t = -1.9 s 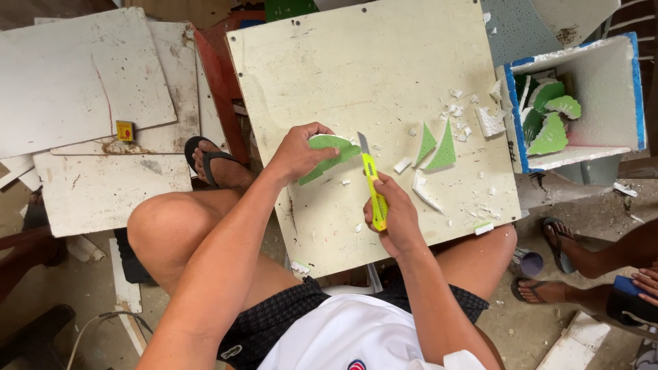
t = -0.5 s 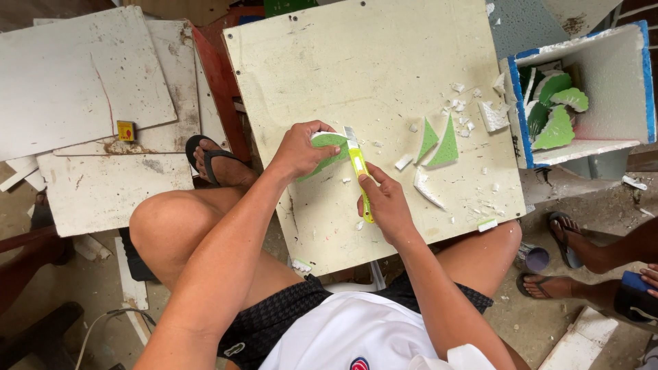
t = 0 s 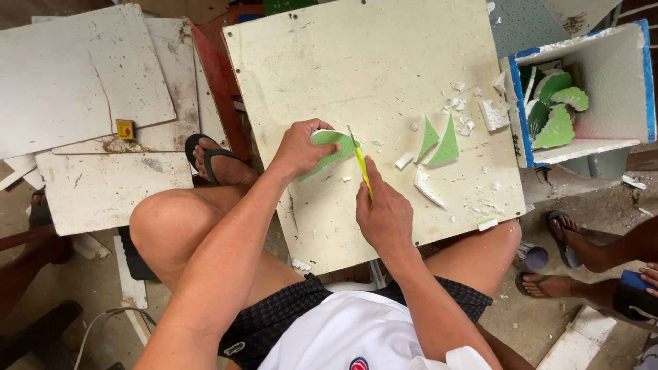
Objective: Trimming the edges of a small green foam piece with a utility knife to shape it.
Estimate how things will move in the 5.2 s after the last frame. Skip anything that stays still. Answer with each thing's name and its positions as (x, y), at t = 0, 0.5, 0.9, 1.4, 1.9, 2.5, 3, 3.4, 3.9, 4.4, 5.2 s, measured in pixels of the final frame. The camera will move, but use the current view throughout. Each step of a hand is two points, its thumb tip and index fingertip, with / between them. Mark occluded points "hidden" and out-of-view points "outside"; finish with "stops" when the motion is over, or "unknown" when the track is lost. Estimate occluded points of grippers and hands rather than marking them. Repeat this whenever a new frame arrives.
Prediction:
yellow utility knife: (363, 170) (358, 167) (365, 169) (361, 175) (362, 174) (356, 167) (365, 168) (356, 170) (356, 166) (396, 169) (351, 178)
left hand: (337, 152)/(333, 139) (339, 153)/(335, 141) (335, 151)/(334, 137) (339, 151)/(335, 135) (340, 152)/(336, 137) (338, 152)/(335, 137) (337, 153)/(334, 137) (333, 151)/(331, 137) (336, 153)/(334, 139) (332, 151)/(328, 128) (332, 151)/(323, 130)
right hand: (365, 188)/(367, 164) (363, 189)/(362, 164) (365, 185)/(368, 163) (367, 178)/(355, 168) (367, 175)/(357, 166) (360, 174)/(360, 161) (367, 187)/(368, 161) (360, 189)/(361, 162) (360, 185)/(360, 159) (399, 174)/(393, 164) (356, 178)/(347, 169)

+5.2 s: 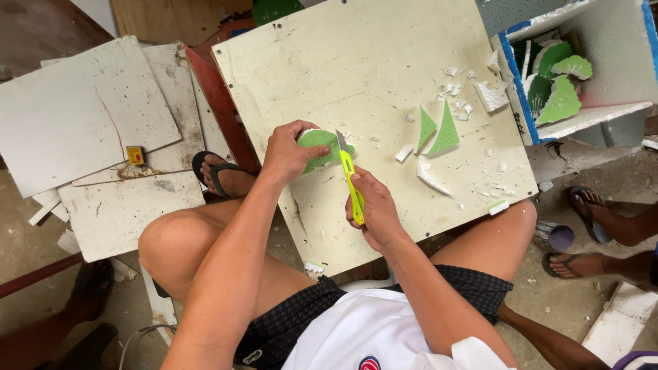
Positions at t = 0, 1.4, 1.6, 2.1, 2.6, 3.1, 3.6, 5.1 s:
yellow utility knife: (351, 178) (348, 169) (348, 170) (343, 166) (345, 166) (340, 166) (341, 164) (385, 168)
right hand: (355, 177)/(346, 169) (349, 170)/(348, 160) (351, 171)/(351, 160) (343, 172)/(347, 157) (351, 184)/(349, 155) (350, 190)/(344, 157) (350, 184)/(347, 156) (389, 177)/(379, 176)

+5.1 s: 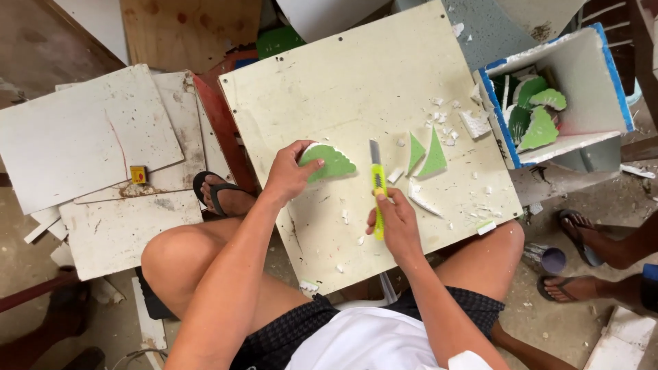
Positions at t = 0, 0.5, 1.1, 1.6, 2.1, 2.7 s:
yellow utility knife: (378, 188) (352, 173) (348, 176) (369, 166) (355, 186) (347, 189)
right hand: (383, 196)/(373, 195) (359, 191)/(358, 167) (355, 194)/(353, 170) (373, 179)/(372, 167) (360, 185)/(356, 178) (352, 187)/(347, 178)

